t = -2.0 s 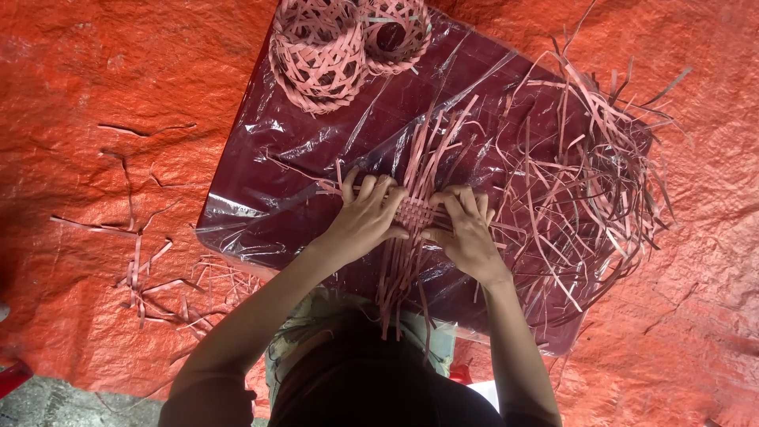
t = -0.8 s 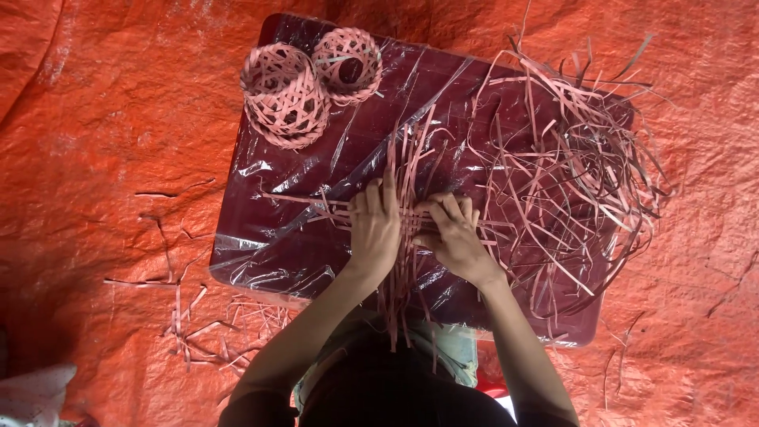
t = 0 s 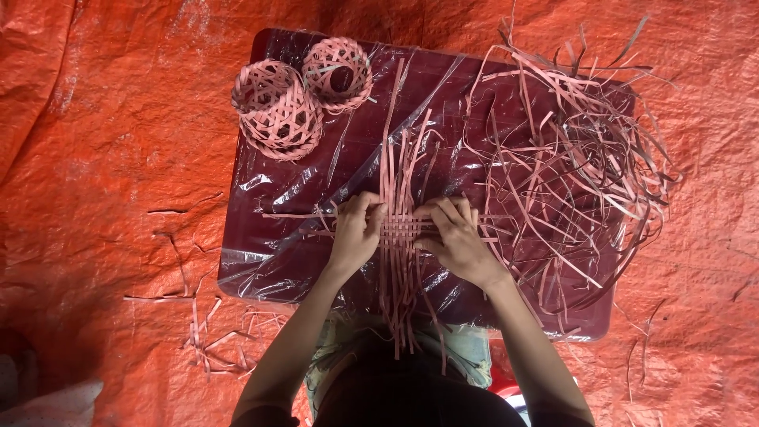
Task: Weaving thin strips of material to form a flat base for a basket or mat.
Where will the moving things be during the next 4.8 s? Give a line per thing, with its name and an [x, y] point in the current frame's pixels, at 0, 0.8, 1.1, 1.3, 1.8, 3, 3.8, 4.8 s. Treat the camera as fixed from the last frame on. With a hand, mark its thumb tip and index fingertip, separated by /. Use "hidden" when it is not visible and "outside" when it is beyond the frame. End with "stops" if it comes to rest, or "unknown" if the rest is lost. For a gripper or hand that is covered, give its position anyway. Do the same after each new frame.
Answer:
left hand: [386, 209]/[383, 210] [391, 218]/[381, 212] [389, 215]/[388, 212] [387, 215]/[393, 209] [390, 199]/[391, 219] [400, 207]/[392, 203] [401, 212]/[404, 203] [397, 209]/[400, 214]

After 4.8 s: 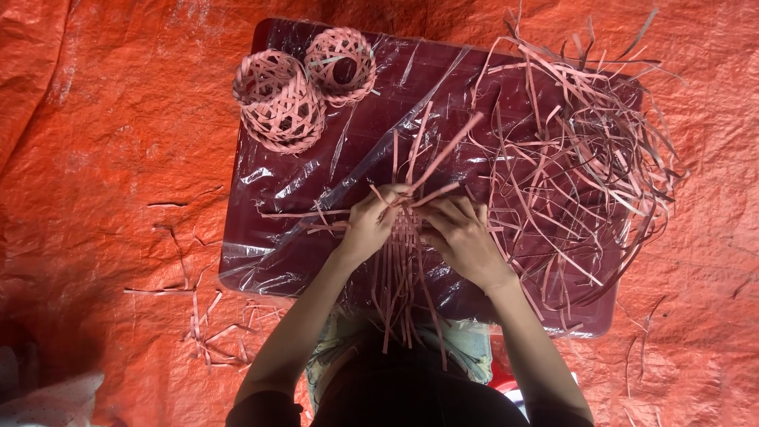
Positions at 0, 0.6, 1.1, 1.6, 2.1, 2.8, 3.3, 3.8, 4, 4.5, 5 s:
left hand: [400, 203]/[403, 209] [399, 196]/[390, 198] [393, 190]/[395, 192] [398, 195]/[397, 192] [382, 194]/[391, 200] [386, 195]/[394, 199] [388, 197]/[393, 199] [387, 196]/[395, 195] [389, 197]/[395, 196] [395, 197]/[399, 191] [400, 199]/[402, 186]
right hand: [418, 238]/[420, 219] [406, 207]/[404, 199] [416, 205]/[411, 202] [410, 202]/[410, 192] [417, 199]/[408, 191] [407, 202]/[407, 184] [408, 197]/[406, 193] [409, 200]/[407, 197] [407, 200]/[405, 195] [406, 204]/[407, 199] [404, 208]/[406, 202]

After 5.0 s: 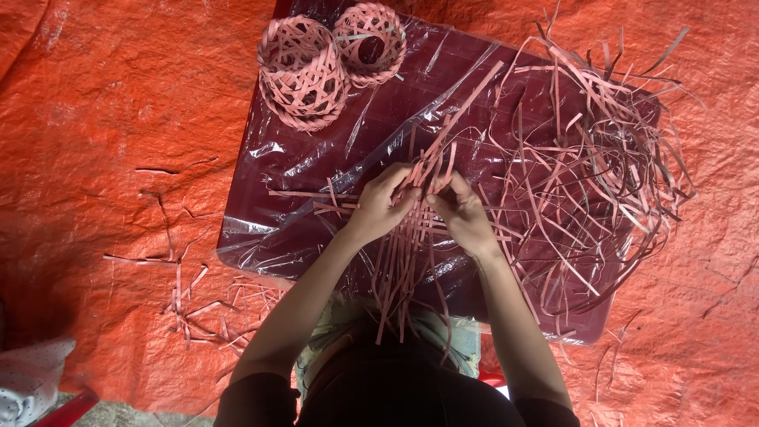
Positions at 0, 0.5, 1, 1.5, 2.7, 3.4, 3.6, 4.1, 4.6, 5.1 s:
left hand: [416, 190]/[421, 177] [415, 197]/[415, 175] [421, 192]/[424, 174] [428, 202]/[424, 178] [428, 183]/[405, 193] [427, 189]/[414, 191] [424, 192]/[413, 194] [419, 190]/[421, 186] stops
right hand: [422, 200]/[425, 194] [421, 199]/[424, 191] [427, 198]/[430, 186] [434, 196]/[438, 178] [430, 240]/[437, 196] [423, 242]/[430, 195] [456, 220]/[469, 187] [532, 222]/[534, 214] [523, 230]/[529, 226] [647, 238]/[644, 237]

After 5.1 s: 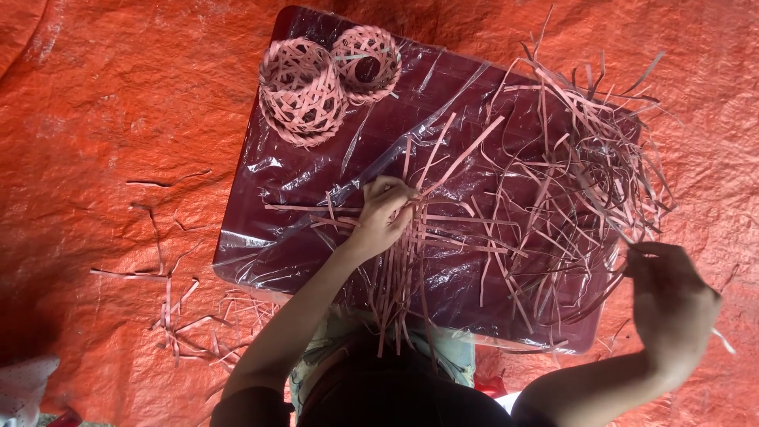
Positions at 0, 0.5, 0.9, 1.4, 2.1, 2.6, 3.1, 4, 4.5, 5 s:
single pink weaving strip: [640, 256] [633, 265] [631, 245] hidden hidden [543, 123] [443, 153] [423, 209] [413, 213] [414, 214]
left hand: [411, 205]/[416, 199] [412, 206]/[415, 201] [406, 218]/[422, 199] [414, 206]/[422, 204] [416, 208]/[422, 207] [415, 222]/[419, 224] [410, 209]/[417, 195] [408, 234]/[395, 203] [408, 229]/[391, 205] [409, 226]/[392, 204]
right hand: [634, 250]/[632, 249] [626, 276]/[623, 266] [646, 253]/[646, 246] unknown

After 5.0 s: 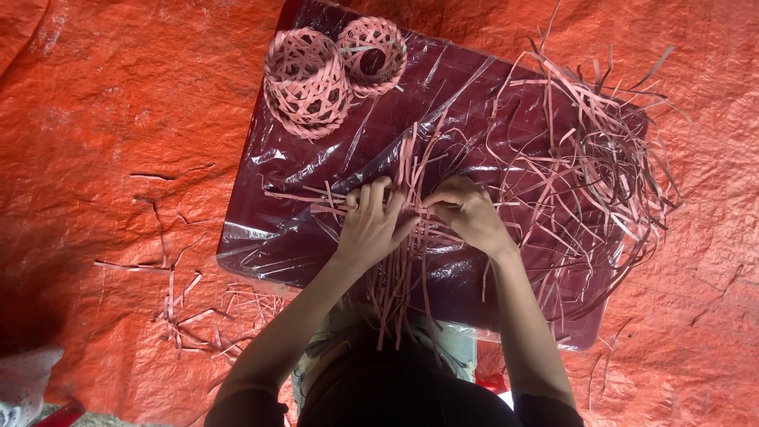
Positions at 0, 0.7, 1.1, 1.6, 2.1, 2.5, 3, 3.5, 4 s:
pink woven strip base: [407, 221] [413, 220] [411, 219] [410, 220] [409, 221] [412, 222] [416, 218] [414, 211] [415, 205]
single pink weaving strip: [420, 206] [421, 194] [417, 192] [446, 165] [575, 183] [428, 251] [421, 250] stops
left hand: [414, 219]/[397, 196] [405, 220]/[403, 194] [405, 221]/[403, 194] [404, 221]/[404, 198] [403, 225]/[420, 207] [417, 218]/[440, 206] [420, 207]/[444, 199] [426, 202]/[437, 199] [425, 201]/[441, 193]
right hand: [434, 209]/[424, 205] [442, 208]/[437, 198] [444, 199]/[438, 193] [499, 173]/[492, 165] [584, 236]/[582, 235] [425, 264]/[440, 253] [430, 258]/[432, 246] [431, 253]/[428, 241] [433, 251]/[431, 234]

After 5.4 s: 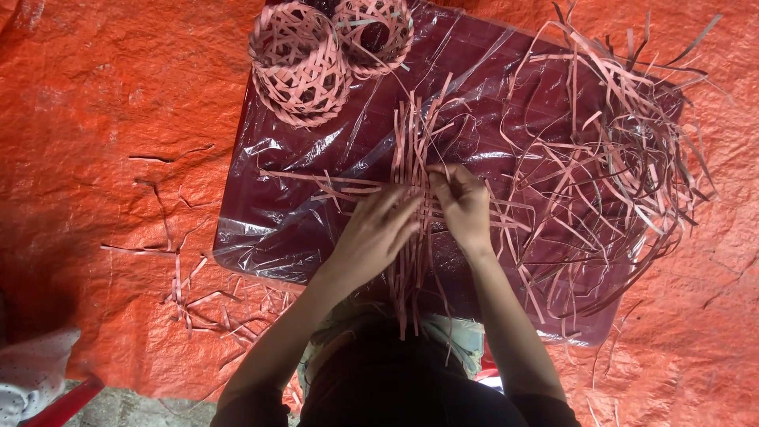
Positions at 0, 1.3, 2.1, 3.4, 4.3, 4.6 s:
left hand: [418, 222]/[422, 194] [398, 161]/[398, 145] [422, 167]/[414, 127] [401, 173]/[406, 161] [408, 172]/[408, 159] [420, 187]/[428, 188]
right hand: [433, 178]/[427, 171] [432, 180]/[431, 177] [430, 182]/[428, 178] [441, 178]/[441, 188] [446, 175]/[446, 184] [447, 176]/[448, 184]

